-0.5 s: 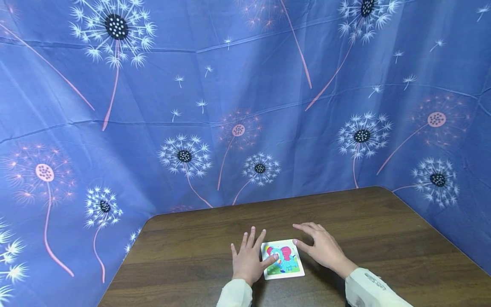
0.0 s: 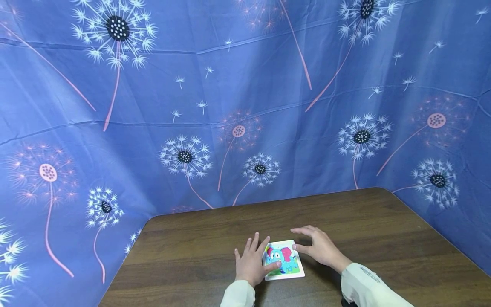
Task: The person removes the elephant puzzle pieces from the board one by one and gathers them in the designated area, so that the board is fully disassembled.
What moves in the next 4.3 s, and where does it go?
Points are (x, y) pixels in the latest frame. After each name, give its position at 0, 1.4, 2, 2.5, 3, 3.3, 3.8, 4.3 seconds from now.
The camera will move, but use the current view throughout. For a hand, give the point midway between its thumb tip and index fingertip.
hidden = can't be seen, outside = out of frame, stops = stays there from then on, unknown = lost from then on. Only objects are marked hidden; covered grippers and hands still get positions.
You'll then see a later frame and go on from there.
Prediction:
white and pink corner puzzle piece: (288, 250) (288, 250) (288, 250) (289, 249) (290, 248) (290, 247) (293, 245) (303, 246)
left hand: (280, 252) (279, 262) (278, 263) unknown
right hand: (298, 242) (294, 252) (295, 254) (295, 253) (297, 253) (297, 251) (300, 250) (310, 250)

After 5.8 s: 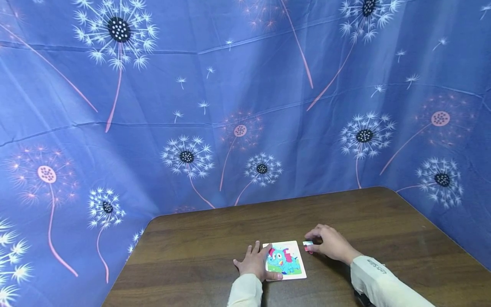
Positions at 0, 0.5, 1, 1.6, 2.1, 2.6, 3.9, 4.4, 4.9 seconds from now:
right hand: (311, 248) (305, 249) (302, 254) (298, 259) stops

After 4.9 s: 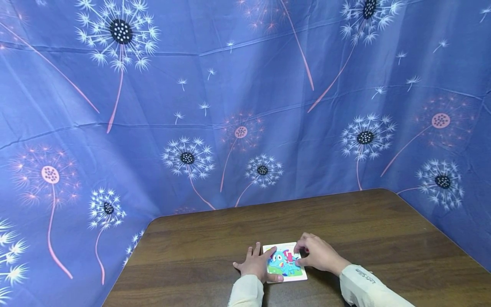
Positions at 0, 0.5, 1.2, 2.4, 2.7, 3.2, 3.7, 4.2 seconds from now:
pink, blue and white puzzle piece: (293, 257) (295, 253) (307, 247) (320, 243) (321, 243) (323, 245) stops
right hand: (300, 264) (303, 258) (313, 252) (328, 247) (330, 248) stops

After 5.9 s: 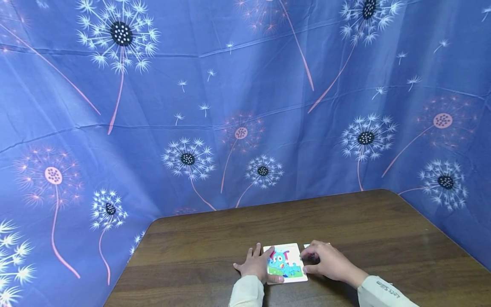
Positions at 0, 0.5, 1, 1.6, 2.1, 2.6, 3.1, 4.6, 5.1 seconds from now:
blue and green corner puzzle piece: (295, 271) (295, 271) (295, 271) (295, 272) (295, 271) (298, 269) (298, 268) (313, 253) (324, 247)
right hand: (307, 268) (303, 275) (304, 278) (304, 277) (304, 276) (307, 275) (306, 277) (320, 258) (331, 252)

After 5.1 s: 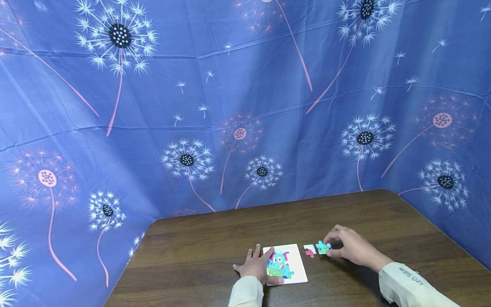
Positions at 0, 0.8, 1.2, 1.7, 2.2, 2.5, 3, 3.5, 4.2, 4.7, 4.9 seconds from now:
blue and green corner puzzle piece: (324, 248) (337, 245) (340, 247) stops
right hand: (331, 253) (348, 250) (350, 250) (351, 251) (351, 250) (345, 248) (331, 248) (316, 250) (301, 254) (295, 257) (294, 257)

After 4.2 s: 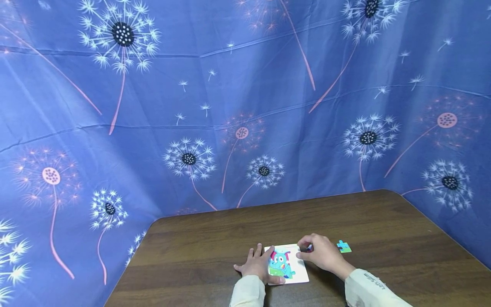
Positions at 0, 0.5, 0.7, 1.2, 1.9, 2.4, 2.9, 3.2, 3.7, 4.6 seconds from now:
white and light blue puzzle piece: (282, 252) (282, 252) (282, 252) (282, 252) (283, 251) (286, 249) (287, 248) (288, 246) stops
right hand: (302, 254) (296, 257) (295, 257) (294, 259) (294, 257) (297, 257) (293, 254) (294, 253) stops

